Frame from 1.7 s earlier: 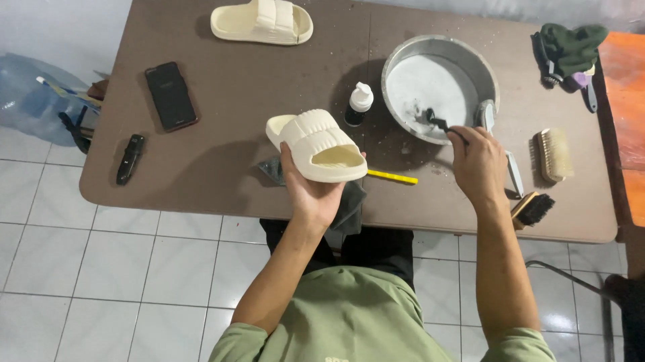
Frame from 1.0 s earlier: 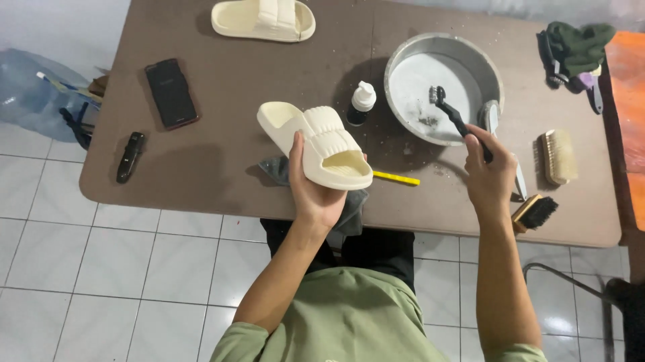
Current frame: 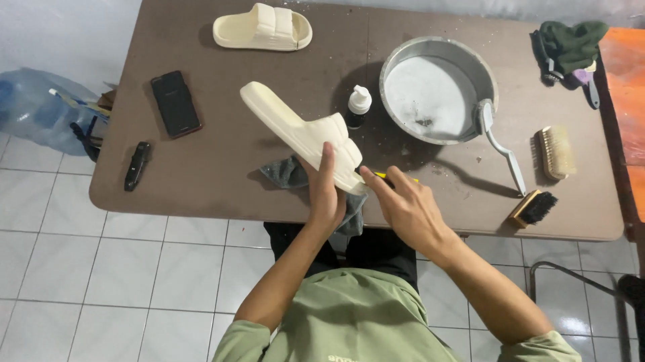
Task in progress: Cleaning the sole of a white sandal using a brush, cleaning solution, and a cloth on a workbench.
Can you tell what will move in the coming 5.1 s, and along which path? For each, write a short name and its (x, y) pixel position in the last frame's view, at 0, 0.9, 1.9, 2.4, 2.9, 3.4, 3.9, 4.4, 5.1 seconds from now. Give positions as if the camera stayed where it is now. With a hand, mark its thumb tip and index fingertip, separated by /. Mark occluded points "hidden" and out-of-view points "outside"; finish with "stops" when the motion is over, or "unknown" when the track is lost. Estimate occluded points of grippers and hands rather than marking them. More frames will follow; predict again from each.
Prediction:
white slide sandal: (306, 138) (309, 149) (291, 135) (309, 135) (297, 128) (309, 133) (312, 132) (310, 136) (286, 134)
small black long-handled brush: (365, 174) (360, 179) (347, 170) (358, 164) (354, 161) (360, 163) (363, 160) (358, 162) (350, 163)
left hand: (330, 135)/(301, 126) (331, 149)/(307, 139) (298, 136)/(294, 124) (319, 136)/(311, 125) (298, 134)/(297, 124) (310, 133)/(307, 125) (316, 133)/(315, 121) (307, 131)/(312, 125) (277, 129)/(284, 123)

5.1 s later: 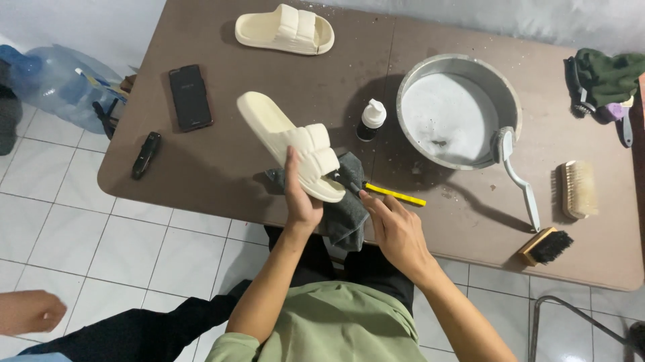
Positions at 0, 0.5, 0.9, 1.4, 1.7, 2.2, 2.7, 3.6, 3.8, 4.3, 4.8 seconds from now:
white slide sandal: (292, 146) (304, 148) (287, 140) (253, 139) (275, 147) (267, 143) (283, 147) (251, 146) (270, 145) (295, 152) (286, 152)
small black long-handled brush: (353, 186) (350, 189) (360, 193) (397, 170) (375, 183) stops
dark grey cloth: (341, 206) (341, 206) (341, 206) (341, 206) (341, 206) (332, 204) (317, 210) (306, 208) (313, 202) stops
left hand: (283, 142)/(292, 133) (306, 149)/(312, 138) (285, 144)/(291, 130) (233, 141)/(248, 125) (238, 139)/(267, 128) (252, 136)/(274, 126) (306, 156)/(296, 135) (225, 140)/(257, 118) (246, 144)/(282, 123) (259, 153)/(318, 138) (247, 153)/(318, 128)
right hand: (375, 207)/(362, 197) (371, 203)/(357, 192) (378, 212)/(362, 200) (412, 193)/(408, 182) (393, 194)/(401, 177) (362, 183)/(359, 182) (310, 219)/(327, 194) (346, 190)/(347, 175) (367, 179)/(368, 164) (361, 133)/(391, 104) (363, 120)/(387, 108)

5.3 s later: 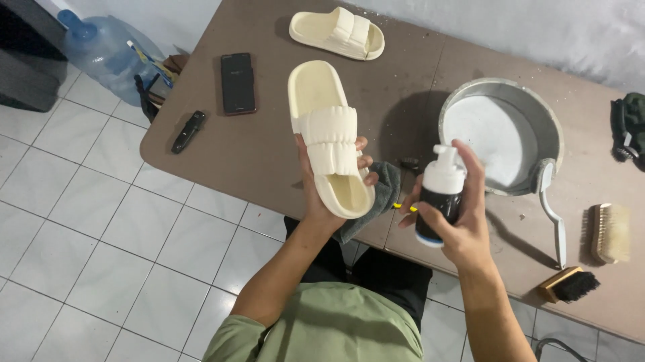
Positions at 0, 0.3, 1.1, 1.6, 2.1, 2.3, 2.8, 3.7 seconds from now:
white slide sandal: (328, 137) (319, 131) (325, 139) (309, 137) (304, 134) (300, 132) (328, 129) (330, 120)
small black long-handled brush: (414, 166) (414, 166) (414, 166) (414, 166) (414, 166) (414, 166) (482, 160) (493, 152)
black foam pump bottle with white top: (439, 196) (427, 222) (411, 214) (419, 144) (407, 131) stops
left hand: (296, 139)/(351, 119) (297, 149)/(346, 119) (342, 208)/(320, 175) (315, 179)/(339, 154) (302, 170)/(334, 144) (300, 166)/(330, 141) (318, 153)/(344, 134) (322, 147)/(338, 123)
right hand: (421, 208)/(462, 141) (408, 227)/(440, 166) (398, 220)/(399, 185) (399, 143)/(434, 108) (388, 134)/(422, 106) (419, 169)/(437, 152) (473, 180)/(479, 170) (496, 172)/(493, 156)

